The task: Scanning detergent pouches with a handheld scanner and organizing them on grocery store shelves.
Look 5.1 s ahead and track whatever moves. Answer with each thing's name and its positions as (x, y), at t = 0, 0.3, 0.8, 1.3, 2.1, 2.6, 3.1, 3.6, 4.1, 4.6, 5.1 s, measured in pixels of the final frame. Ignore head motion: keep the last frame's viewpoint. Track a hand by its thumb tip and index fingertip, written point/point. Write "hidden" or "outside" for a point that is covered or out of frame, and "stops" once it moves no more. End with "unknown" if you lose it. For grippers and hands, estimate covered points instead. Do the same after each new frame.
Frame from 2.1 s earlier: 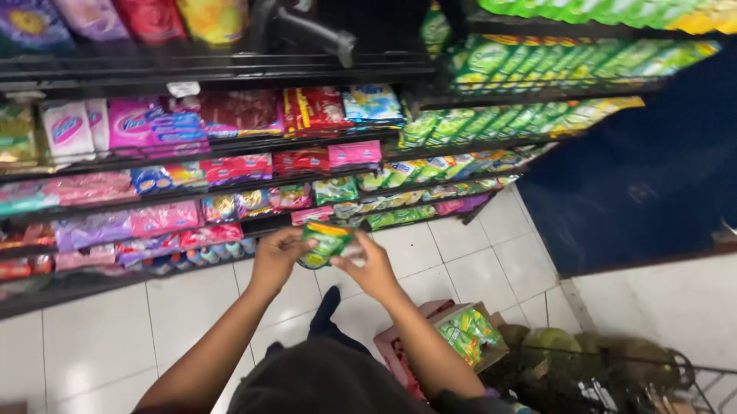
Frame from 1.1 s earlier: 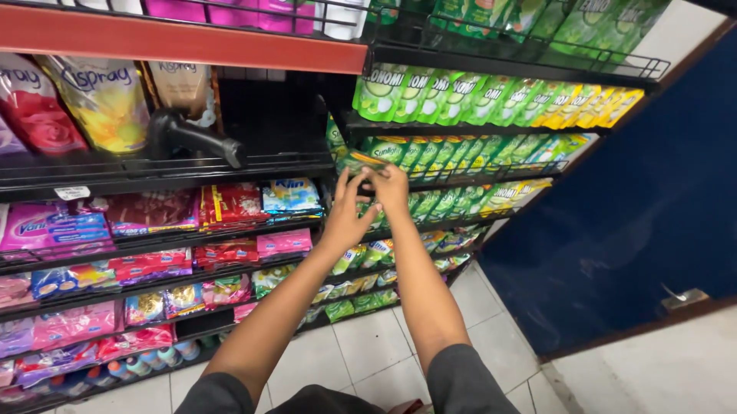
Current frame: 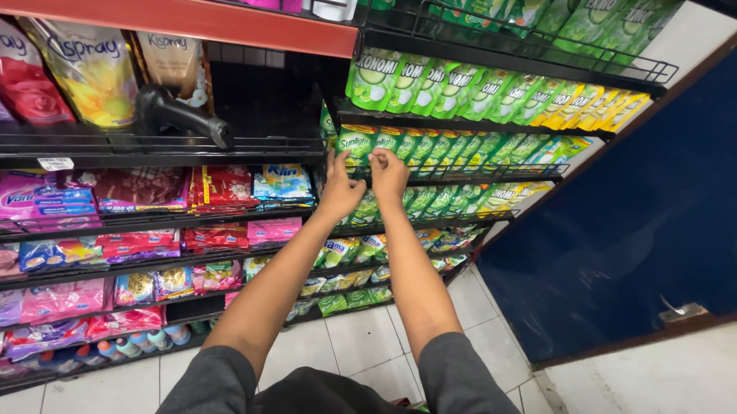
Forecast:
light green Ekonomi pouch: hidden hidden hidden (437, 363) (437, 363) (429, 360) (425, 305) (371, 313) (338, 315) (344, 316) (438, 314)
left hand: (361, 182)/(346, 149) (364, 180)/(348, 146) (365, 215)/(358, 178) (254, 395)/(254, 382) (289, 380)/(288, 373) (296, 384)/(295, 378) (319, 354)/(323, 307) (307, 356)/(321, 348) (313, 363)/(312, 346) (326, 338)/(346, 348) (396, 319)/(397, 319)
right hand: (371, 154)/(375, 150) (373, 151)/(377, 146) (381, 183)/(384, 181) outside (404, 407)/(410, 409) (401, 392)/(401, 392) (363, 352)/(370, 343) (362, 328)/(375, 319) (322, 362)/(323, 368) (347, 359)/(348, 347) (422, 330)/(420, 323)

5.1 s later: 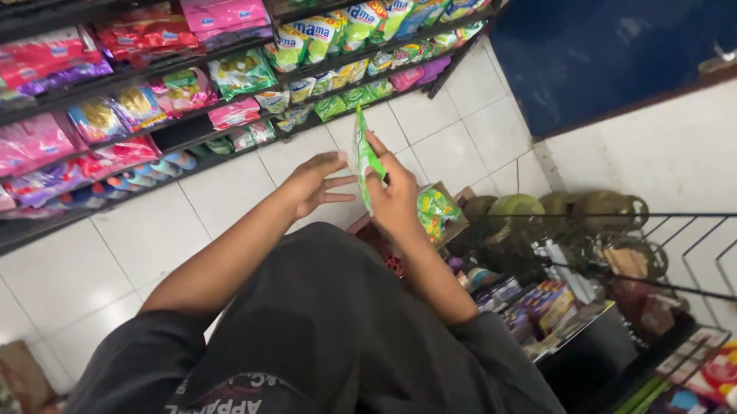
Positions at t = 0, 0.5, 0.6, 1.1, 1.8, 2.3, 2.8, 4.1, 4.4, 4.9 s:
black handheld barcode scanner: hidden hidden hidden hidden outside (109, 191) (97, 195) outside outside outside
light green Ekonomi pouch: (367, 161) (320, 181) (254, 192) outside outside outside outside outside outside (145, 162)
left hand: (340, 156)/(344, 154) (280, 155)/(316, 142) (249, 161)/(283, 145) (117, 200)/(150, 188) (15, 234)/outside outside outside outside outside (246, 183)/(239, 155)
right hand: (369, 169)/(367, 161) (300, 237)/(291, 172) (282, 254)/(264, 185) (113, 114)/(86, 93) outside (119, 218)/(107, 201) (99, 228)/(98, 214) outside outside (272, 173)/(269, 158)

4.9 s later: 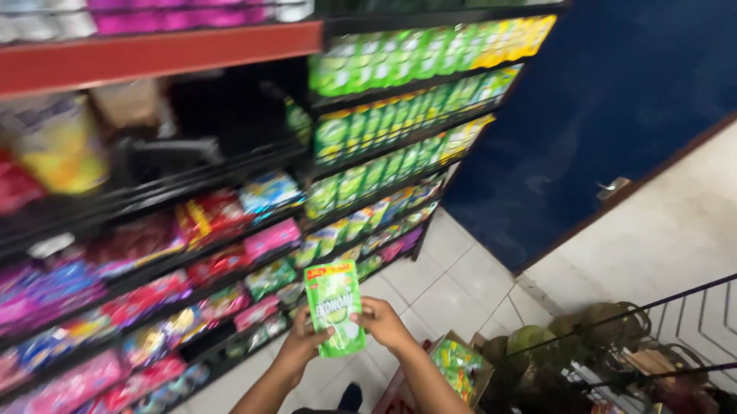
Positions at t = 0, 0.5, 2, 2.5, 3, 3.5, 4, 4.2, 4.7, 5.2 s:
light green Ekonomi pouch: (335, 307) (456, 215) outside outside outside outside (604, 17) hidden hidden hidden
left hand: (332, 329)/(320, 308) (445, 221)/(444, 202) outside outside outside outside (670, 40)/(665, 30) (682, 133)/(674, 127) (447, 282)/(445, 282) (396, 285)/(392, 281)
right hand: (350, 316)/(345, 305) (467, 229)/(466, 233) outside outside outside outside (624, 44)/(621, 46) (589, 130)/(585, 137) (465, 323)/(463, 327) (464, 342)/(472, 344)

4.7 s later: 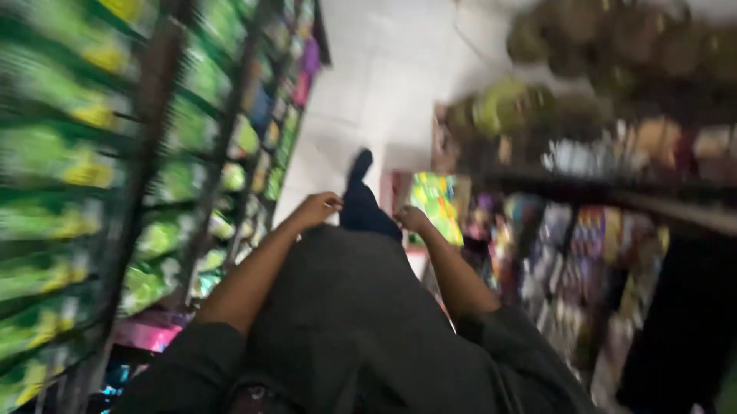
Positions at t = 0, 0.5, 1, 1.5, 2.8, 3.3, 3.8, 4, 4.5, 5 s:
light green Ekonomi pouch: hidden (400, 199) (400, 199) (417, 209) (291, 285) (253, 303) (237, 327) (227, 330) (222, 292) (194, 344)
left hand: (341, 207)/(341, 204) (295, 222)/(291, 217) (313, 247)/(312, 244) (322, 278)/(320, 275) (304, 327)/(304, 289) (266, 326)/(271, 300) (223, 313)/(253, 282) (218, 307)/(236, 283) (192, 299)/(205, 271) (180, 359)/(181, 328)
right hand: (394, 215)/(395, 216) (407, 220)/(418, 215) (406, 210)/(411, 199) (428, 222)/(431, 222) (294, 300)/(295, 281) (272, 308)/(279, 310) (262, 371)/(252, 361) (250, 369)/(211, 342) outside unknown

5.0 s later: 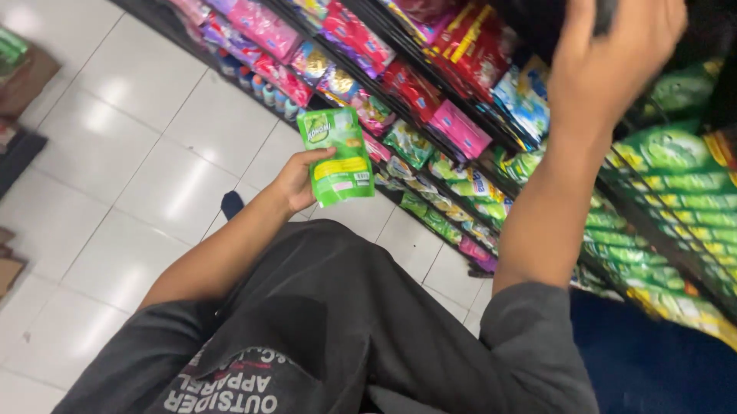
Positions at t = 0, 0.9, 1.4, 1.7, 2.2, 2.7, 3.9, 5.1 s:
black handheld barcode scanner: hidden (341, 182) (334, 190) (335, 187) (556, 9) outside outside hidden
light green Ekonomi pouch: (336, 156) (226, 67) (235, 70) (239, 71) (230, 49) (221, 64) (400, 250) outside
left hand: (332, 149)/(353, 146) (229, 73)/(250, 59) (240, 79)/(258, 64) (242, 81)/(261, 65) (207, 43)/(258, 45) (166, 31)/(273, 57) (392, 231)/(392, 230) outside

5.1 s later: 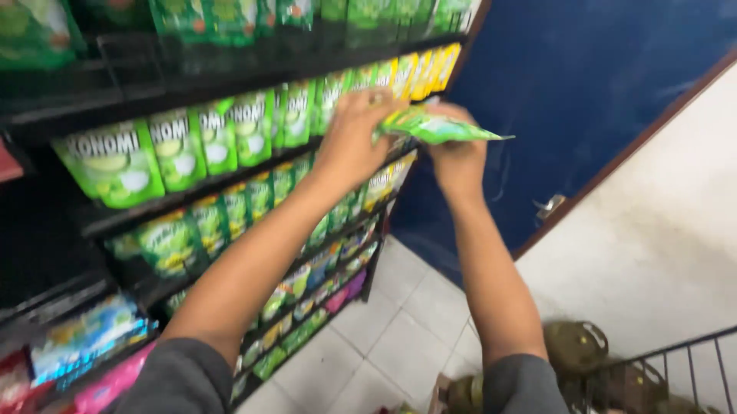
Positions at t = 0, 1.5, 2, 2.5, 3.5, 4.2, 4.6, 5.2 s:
light green Ekonomi pouch: (440, 127) outside outside outside hidden hidden hidden hidden
left hand: (392, 134)/(403, 104) outside outside outside (282, 338)/(272, 337) (313, 339)/(311, 336) (268, 408)/(267, 404) (332, 380)/(329, 351)
right hand: (424, 130)/(428, 114) (478, 12)/(479, 8) (483, 5)/outside outside (380, 410)/(386, 410) (393, 353)/(401, 349) (406, 342)/(410, 343) (385, 365)/(383, 363)

